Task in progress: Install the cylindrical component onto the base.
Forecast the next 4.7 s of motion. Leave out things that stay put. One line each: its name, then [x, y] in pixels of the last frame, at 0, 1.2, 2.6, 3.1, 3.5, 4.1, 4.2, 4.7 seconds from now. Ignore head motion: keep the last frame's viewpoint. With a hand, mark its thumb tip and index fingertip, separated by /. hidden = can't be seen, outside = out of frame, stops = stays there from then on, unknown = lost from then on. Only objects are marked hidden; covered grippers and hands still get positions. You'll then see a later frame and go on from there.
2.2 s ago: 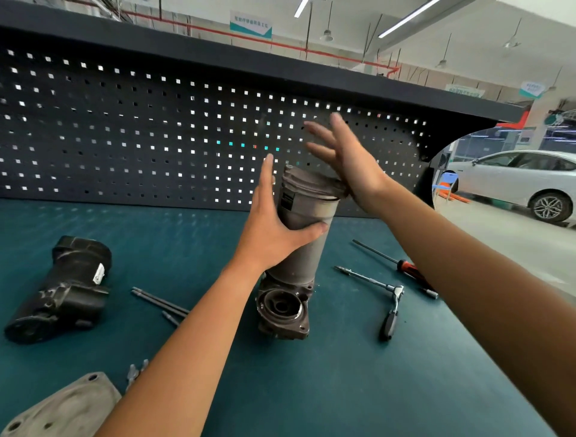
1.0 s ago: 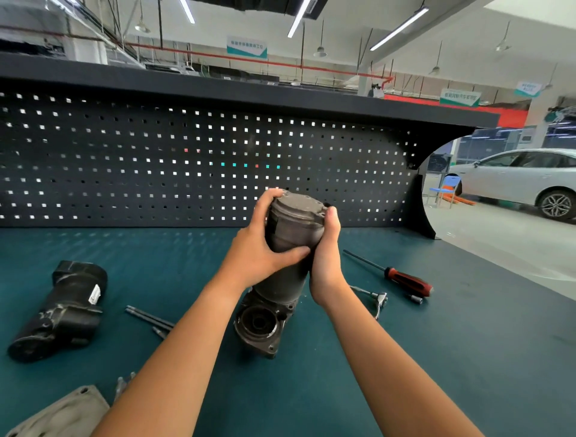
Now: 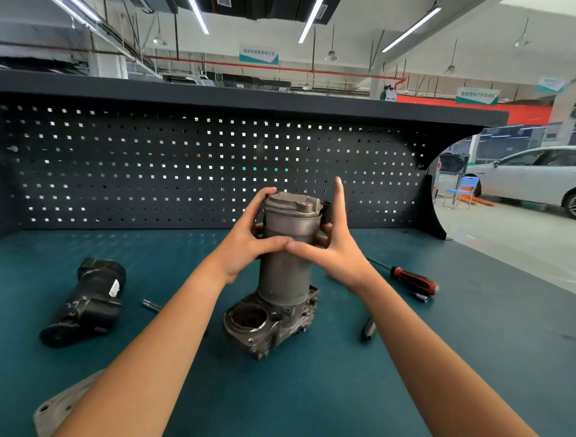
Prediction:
grey metal cylinder with cap: [288, 250] [282, 255] [278, 253] stops
left hand: [291, 241]/[283, 191] [281, 198]/[295, 204] [281, 227]/[298, 195] [281, 231]/[281, 204] [284, 231]/[282, 206] [270, 236]/[269, 197] [270, 236]/[269, 197] [281, 235]/[280, 194]
right hand: [283, 246]/[334, 178] [278, 256]/[324, 188] [289, 197]/[265, 204] [283, 201]/[283, 210] [282, 202]/[276, 214] [282, 203]/[288, 215] [282, 203]/[287, 216] [289, 202]/[325, 199]

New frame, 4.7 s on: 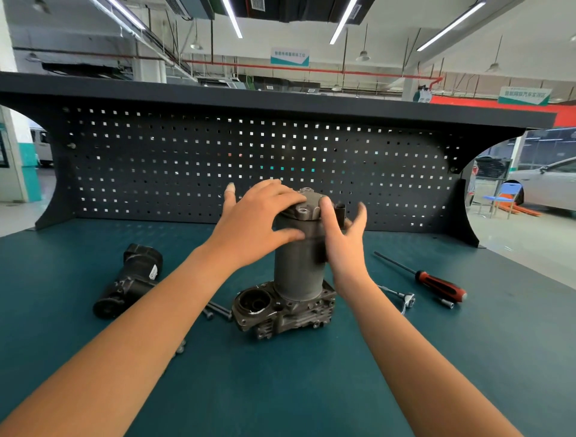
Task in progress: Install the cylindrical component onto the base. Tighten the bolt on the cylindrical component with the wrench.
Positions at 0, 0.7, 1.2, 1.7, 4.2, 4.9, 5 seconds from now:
long steel bolt: [216, 306] [216, 306] [216, 306] [207, 308] [258, 143] [284, 140] [286, 140]
left hand: [307, 229]/[307, 191] [303, 232]/[303, 192] [223, 221]/[229, 190] [200, 312]/[208, 305] [223, 67]/[243, 88] [273, 61]/[288, 77] [279, 61]/[294, 79]
right hand: [316, 199]/[351, 197] [300, 256]/[298, 185] [298, 260]/[295, 188] [289, 255]/[293, 188] [285, 251]/[281, 189] stops

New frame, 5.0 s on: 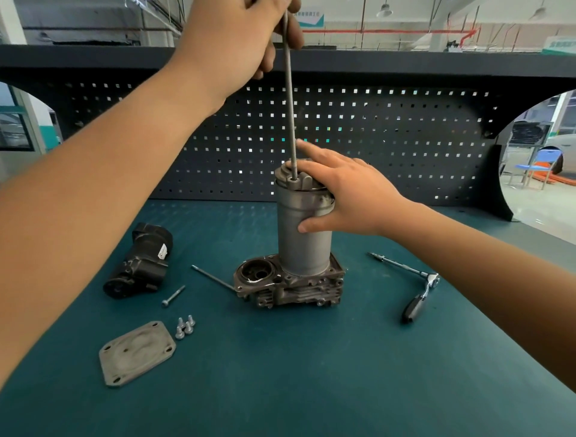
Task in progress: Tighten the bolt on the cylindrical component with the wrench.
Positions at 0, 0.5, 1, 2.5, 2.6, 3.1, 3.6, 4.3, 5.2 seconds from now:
long steel bolt: [290, 95] [279, 102] [296, 206] [291, 221] [292, 221] [292, 222] [292, 221] [292, 227] [292, 227]
left hand: outside/[299, 12] [262, 2]/[281, 29] [296, 140]/[298, 139] [287, 257]/[286, 260] [288, 257]/[288, 261] [291, 258]/[288, 267] [294, 269]/[286, 273] [277, 250]/[268, 212] [311, 206]/[306, 164]
right hand: [295, 229]/[284, 159] [295, 227]/[285, 156] [303, 232]/[289, 155] [302, 232]/[288, 154] [303, 232]/[289, 154] [303, 232]/[287, 156] [302, 231]/[288, 152] [302, 231]/[294, 162] [304, 228]/[360, 139]

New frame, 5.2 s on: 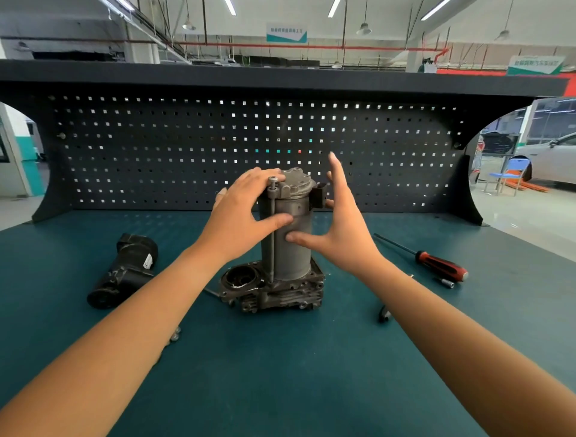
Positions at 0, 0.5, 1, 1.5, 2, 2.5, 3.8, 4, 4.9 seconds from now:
black-handled ratchet wrench with extension: [385, 314] [385, 314] [407, 281] [450, 129] [352, 68] hidden hidden hidden [289, 28]
right hand: [284, 235]/[332, 153] [414, 279]/[417, 298] [395, 292]/[401, 300] [480, 159]/[445, 159] [426, 90]/[387, 109] unknown

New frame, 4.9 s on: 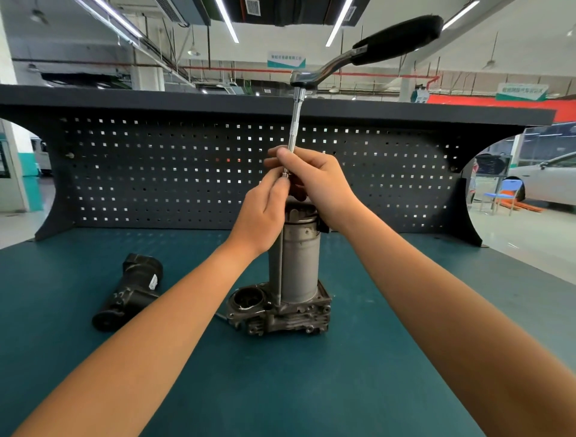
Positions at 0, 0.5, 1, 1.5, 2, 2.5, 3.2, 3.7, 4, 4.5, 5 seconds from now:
black-handled ratchet wrench with extension: [313, 78] [313, 78] [282, 77] [281, 74] [274, 73] [275, 72] [268, 79] [293, 74] [275, 76] [266, 77] [275, 70]
right hand: [280, 153]/[267, 156] [274, 159]/[272, 164] [274, 155]/[270, 169] [283, 176]/[272, 172] [274, 181]/[280, 175] [274, 184]/[269, 180] [277, 185]/[270, 179] [275, 181]/[268, 179] [274, 179]/[271, 184] [276, 173]/[266, 175] [272, 175]/[269, 179]

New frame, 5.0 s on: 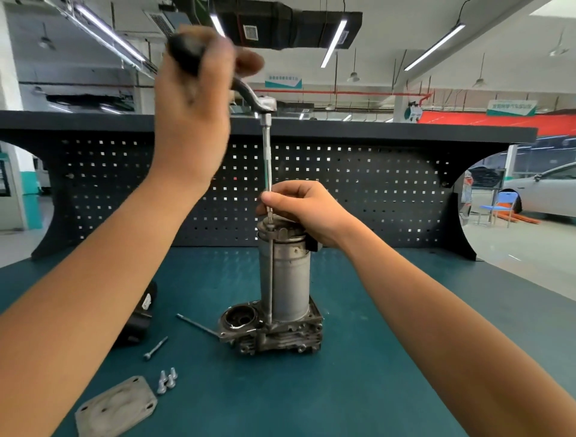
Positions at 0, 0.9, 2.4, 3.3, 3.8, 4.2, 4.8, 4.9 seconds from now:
black-handled ratchet wrench with extension: [259, 105] [260, 111] [248, 109] [273, 108] [276, 113] [257, 111] [246, 114] [249, 111]
left hand: [233, 34]/[236, 45] [189, 81]/[208, 83] [196, 94]/[197, 92] [252, 86]/[234, 76] [275, 92]/[251, 78] [208, 84]/[207, 85] [196, 99]/[206, 96] [203, 88]/[202, 83]

